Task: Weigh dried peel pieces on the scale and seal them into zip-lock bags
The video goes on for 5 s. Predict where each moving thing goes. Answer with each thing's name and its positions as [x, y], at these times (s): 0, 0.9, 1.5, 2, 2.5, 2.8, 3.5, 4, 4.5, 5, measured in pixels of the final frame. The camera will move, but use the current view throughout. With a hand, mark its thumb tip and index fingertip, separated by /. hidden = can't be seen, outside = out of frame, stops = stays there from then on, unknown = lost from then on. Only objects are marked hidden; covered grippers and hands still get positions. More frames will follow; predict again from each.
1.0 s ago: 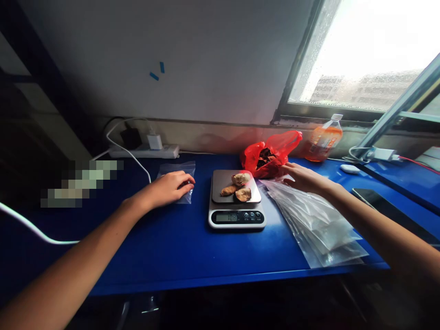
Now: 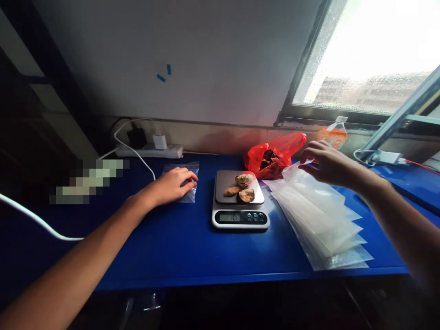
clear zip-lock bag: [315, 204] [161, 225] [156, 251] [144, 226] [131, 242] [174, 264] [159, 246] [156, 238] [159, 238] [179, 239]
left hand: [195, 184]/[197, 184] [212, 195]/[217, 194] [212, 211]/[210, 207] unknown
right hand: [299, 166]/[299, 167] [223, 212]/[228, 207] [217, 227]/[222, 221] [211, 222]/[221, 210] [215, 216]/[222, 203] [219, 213]/[218, 203] [213, 215]/[224, 223] [207, 236]/[198, 239] [201, 268]/[184, 257] [191, 286]/[172, 251]

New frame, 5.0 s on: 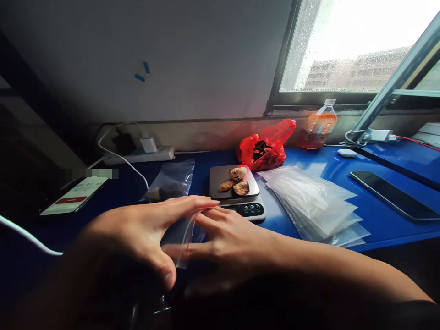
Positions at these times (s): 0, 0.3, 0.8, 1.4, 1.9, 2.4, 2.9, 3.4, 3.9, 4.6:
clear zip-lock bag: [175, 240] [165, 206] [173, 213] [168, 210] [173, 210] [170, 207] [165, 204] [164, 203] [180, 173] [162, 164]
pale dried peel pieces: [236, 182] [232, 189] [231, 183] [221, 190] [236, 171] [232, 170] [206, 190] [157, 228] [178, 202] [172, 194]
left hand: [177, 289]/[217, 204] [176, 229]/[199, 173] [189, 228]/[210, 184] [188, 221]/[207, 182] [195, 223]/[208, 174] [199, 211]/[200, 163] [189, 192]/[191, 150] [137, 171]/[183, 143] [164, 152]/[160, 152] [132, 139]/[131, 144]
right hand: [191, 285]/[168, 253] [223, 198]/[222, 194] [240, 197]/[233, 190] [224, 190]/[220, 188] [236, 173]/[233, 166] [232, 174]/[227, 175] [197, 182]/[173, 185] [187, 189]/[199, 185] [269, 172]/[251, 159] [187, 127]/[186, 133]

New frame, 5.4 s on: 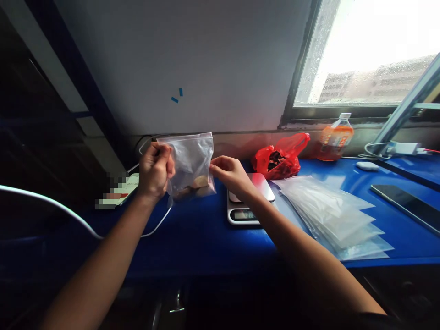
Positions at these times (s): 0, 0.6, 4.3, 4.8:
clear zip-lock bag: [190, 167] [190, 169] [187, 176] [187, 176]
pale dried peel pieces: [195, 187] [195, 189] [190, 199] [190, 199]
left hand: [173, 144]/[169, 152] [158, 146]/[162, 152] unknown

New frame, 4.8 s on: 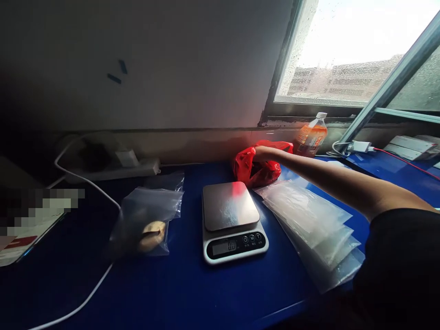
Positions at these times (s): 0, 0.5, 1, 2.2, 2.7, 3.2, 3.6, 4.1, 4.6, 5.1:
pair of dark dried peel pieces: hidden hidden [274, 164] [227, 207] stops
dark dried peel piece: hidden hidden hidden hidden hidden [266, 145] [252, 200] [242, 206] stops

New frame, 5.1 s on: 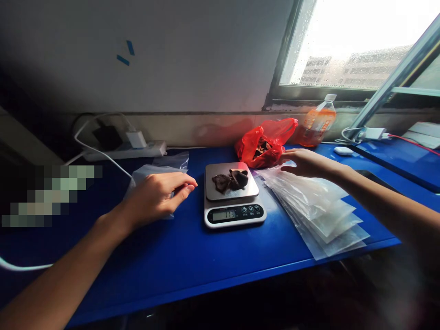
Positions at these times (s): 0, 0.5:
right hand: [281, 168]/[273, 167] [244, 176]/[242, 169]

